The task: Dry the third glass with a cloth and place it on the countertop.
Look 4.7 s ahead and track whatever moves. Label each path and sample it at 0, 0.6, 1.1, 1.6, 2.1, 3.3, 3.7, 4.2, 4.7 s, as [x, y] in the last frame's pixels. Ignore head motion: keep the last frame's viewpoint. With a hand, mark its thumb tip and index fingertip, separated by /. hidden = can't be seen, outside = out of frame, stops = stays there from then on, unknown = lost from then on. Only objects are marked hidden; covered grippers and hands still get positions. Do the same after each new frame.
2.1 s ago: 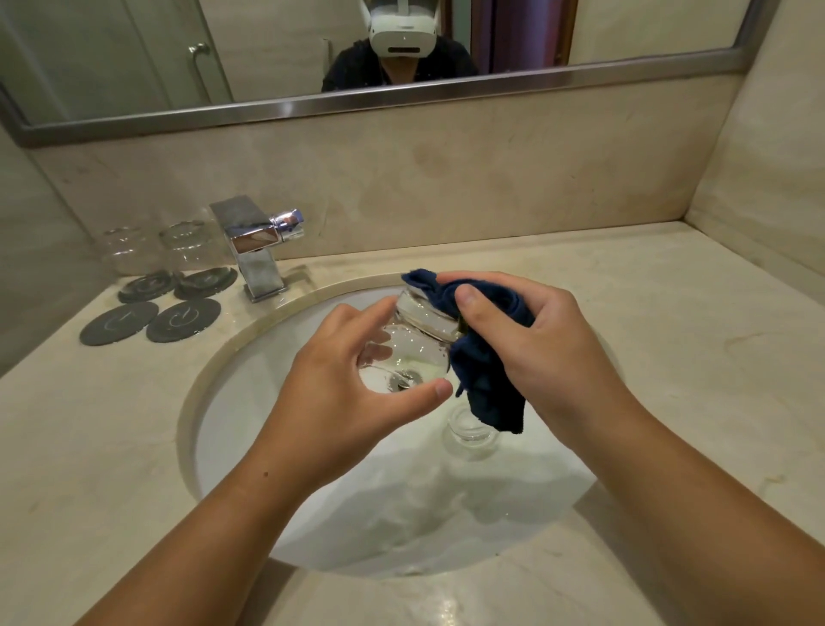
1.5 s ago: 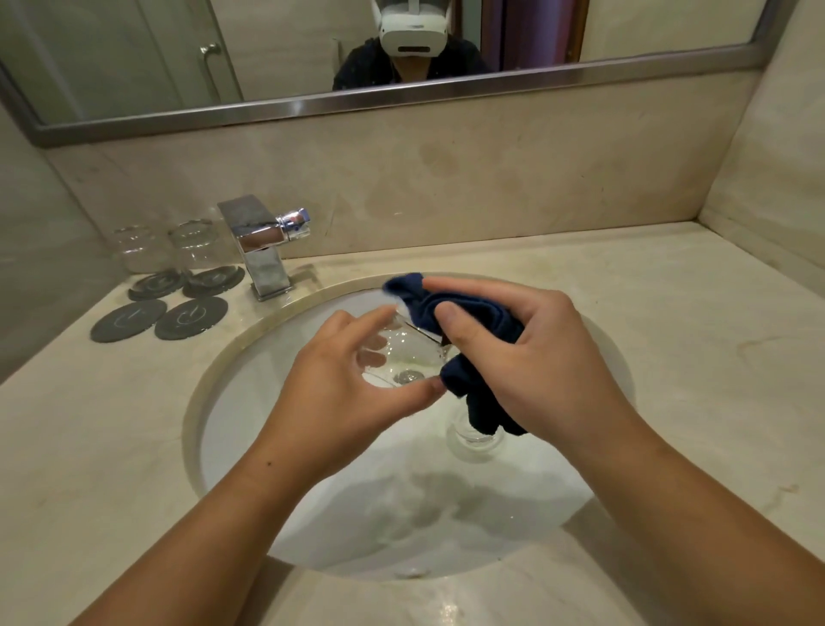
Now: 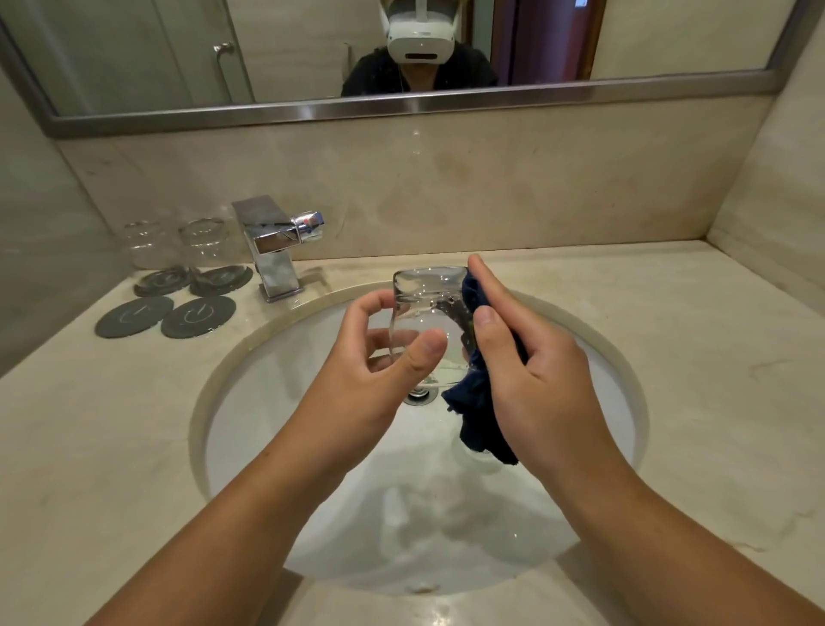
clear drinking glass: [431, 325] [439, 326] [446, 322] [450, 315] [446, 330] [453, 320] [449, 319] [437, 323] [442, 321]
dark blue cloth: [480, 385] [490, 383] [495, 382] [493, 381] [492, 385] [495, 381] [496, 378] [485, 372] [491, 378]
left hand: [449, 330]/[415, 291] [434, 331]/[422, 297] [420, 333]/[412, 306] [455, 340]/[429, 305] [459, 357]/[420, 297] [443, 340]/[428, 303] [464, 346]/[428, 308] [458, 352]/[431, 306] [456, 332]/[420, 304]
right hand: [484, 314]/[472, 257] [498, 304]/[479, 264] [501, 301]/[481, 264] [505, 298]/[483, 262] [496, 314]/[486, 263] [508, 297]/[494, 252] [510, 295]/[493, 256] [497, 309]/[480, 257] [499, 299]/[485, 255]

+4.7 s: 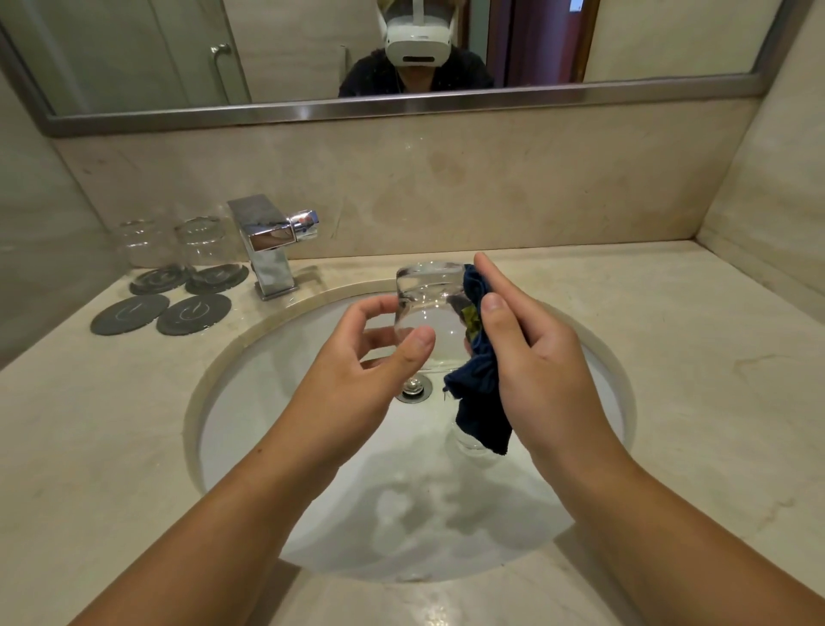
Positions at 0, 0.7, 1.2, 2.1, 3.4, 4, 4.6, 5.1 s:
clear drinking glass: [433, 316] [437, 313] [443, 307] [432, 317] [433, 311] [435, 308] [439, 304] [444, 301]
left hand: [446, 326]/[412, 300] [439, 339]/[418, 301] [424, 323]/[410, 291] [447, 337]/[410, 303] [442, 317]/[411, 293] [429, 318]/[409, 294] [432, 315]/[409, 294] [423, 315]/[413, 302]

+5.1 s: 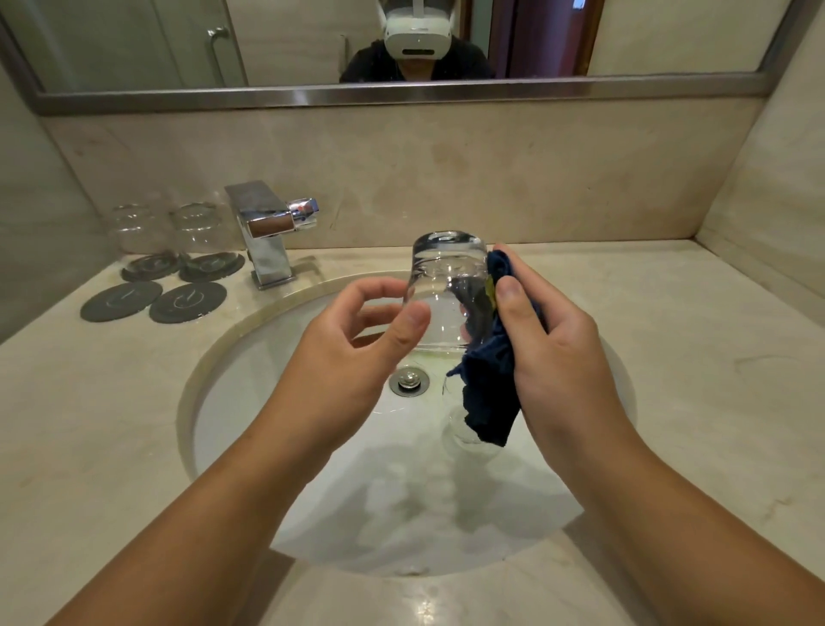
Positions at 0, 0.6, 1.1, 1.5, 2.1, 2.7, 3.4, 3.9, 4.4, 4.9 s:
clear drinking glass: [449, 292] [444, 292] [439, 298] [420, 322] [393, 304] [385, 301] [408, 294] [420, 301] [418, 313] [426, 305]
dark blue cloth: [490, 361] [486, 362] [484, 370] [473, 369] [510, 340] [460, 362] [458, 374] [460, 389] [462, 390] [463, 397]
left hand: [428, 305]/[417, 293] [433, 303]/[415, 284] [427, 311]/[429, 308] [430, 310]/[438, 314] [383, 287]/[401, 310] [410, 286]/[407, 302] [429, 308]/[410, 284] [441, 332]/[407, 273] [439, 332]/[423, 303] [436, 346]/[396, 249]
right hand: [503, 275]/[495, 240] [500, 278]/[484, 245] [498, 283]/[458, 265] [473, 303]/[461, 250] [518, 264]/[514, 257] [435, 357]/[401, 293] [413, 370]/[405, 277] [421, 387]/[383, 313] [419, 373]/[389, 326] [427, 374]/[405, 306]

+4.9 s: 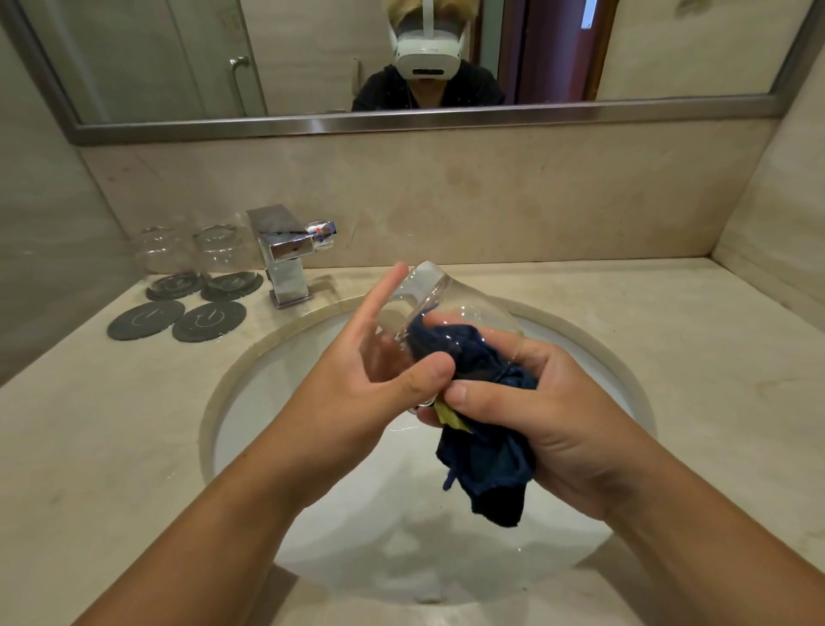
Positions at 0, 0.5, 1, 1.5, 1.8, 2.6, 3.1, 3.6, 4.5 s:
left hand: [456, 372]/[415, 273] [474, 371]/[409, 258] [463, 358]/[414, 284] [461, 355]/[440, 306] [459, 346]/[444, 332] [461, 352]/[446, 318] [460, 351]/[445, 332] [477, 368]/[415, 274] [481, 362]/[443, 297]
right hand: [448, 399]/[426, 332] [454, 396]/[423, 328] [449, 396]/[424, 334] [443, 398]/[422, 328] [430, 408]/[403, 348] [428, 405]/[416, 331] [427, 413]/[407, 337] [432, 408]/[419, 332] [454, 396]/[421, 325]

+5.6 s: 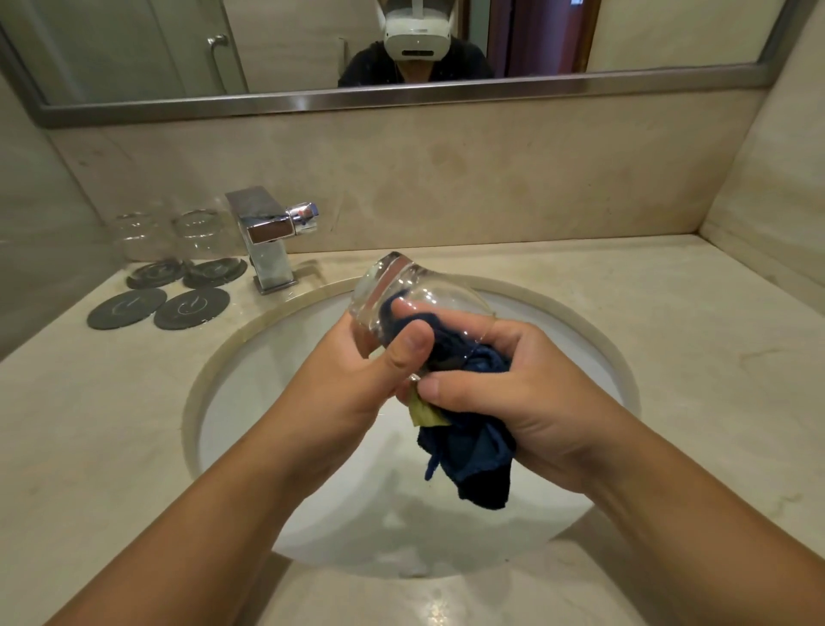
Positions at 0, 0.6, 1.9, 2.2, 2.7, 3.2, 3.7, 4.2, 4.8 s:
clear drinking glass: [420, 311] [429, 295] [426, 298] [415, 315] [409, 314] [423, 302] [426, 297] [424, 295] [418, 303]
dark blue cloth: [465, 410] [476, 402] [464, 397] [459, 411] [462, 403] [468, 397] [471, 395] [477, 395] [478, 404]
left hand: [447, 334]/[440, 319] [455, 345]/[392, 260] [445, 331]/[428, 295] [440, 316]/[438, 321] [429, 302]/[439, 320] [432, 331]/[426, 302] [444, 325]/[422, 285] [452, 326]/[410, 266] [446, 327]/[456, 301]
right hand: [418, 389]/[394, 314] [434, 370]/[401, 305] [427, 374]/[407, 305] [410, 387]/[386, 319] [421, 387]/[391, 330] [420, 376]/[404, 309] [429, 364]/[410, 303] [437, 358]/[411, 306] [433, 355]/[406, 313]

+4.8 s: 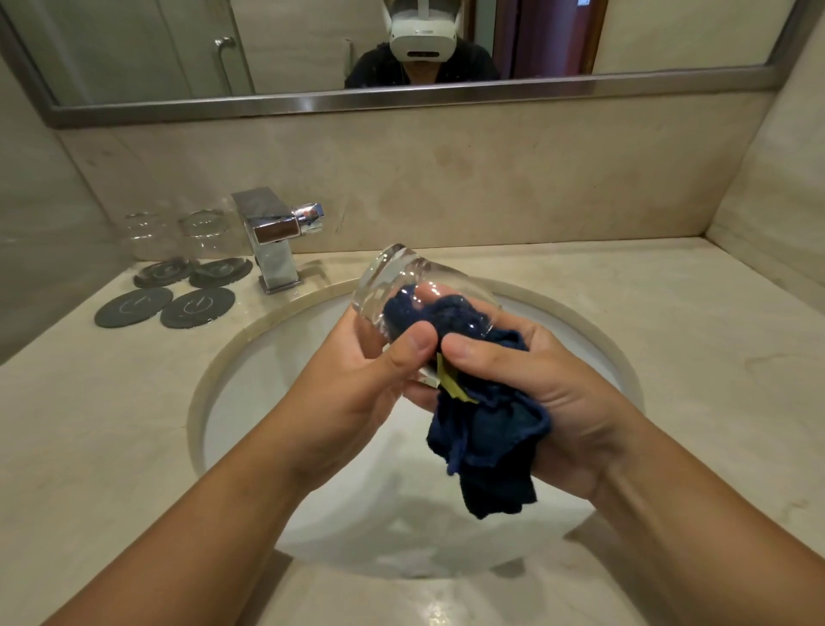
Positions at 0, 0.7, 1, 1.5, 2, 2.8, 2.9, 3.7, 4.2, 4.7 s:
clear drinking glass: [423, 305] [421, 305] [422, 304] [411, 300] [391, 312] [119, 283] [88, 277] [115, 276] [112, 276] [86, 275]
dark blue cloth: [482, 405] [488, 398] [492, 387] [492, 387] [515, 375] [240, 341] [217, 344] [213, 346] [205, 360] [252, 363]
left hand: [451, 328]/[460, 302] [446, 332]/[430, 293] [455, 337]/[420, 275] [428, 340]/[409, 267] [425, 323]/[385, 277] [169, 298]/[125, 254] [140, 289]/[94, 253] [146, 281]/[108, 257] [141, 281]/[95, 251] [111, 303]/[79, 277]
right hand: [437, 357]/[410, 314] [436, 347]/[418, 308] [447, 343]/[427, 304] [456, 331]/[440, 318] [489, 309]/[481, 313] [200, 294]/[174, 269] [178, 302]/[152, 280] [187, 312]/[159, 302] [175, 323]/[147, 313] [221, 323]/[184, 309]

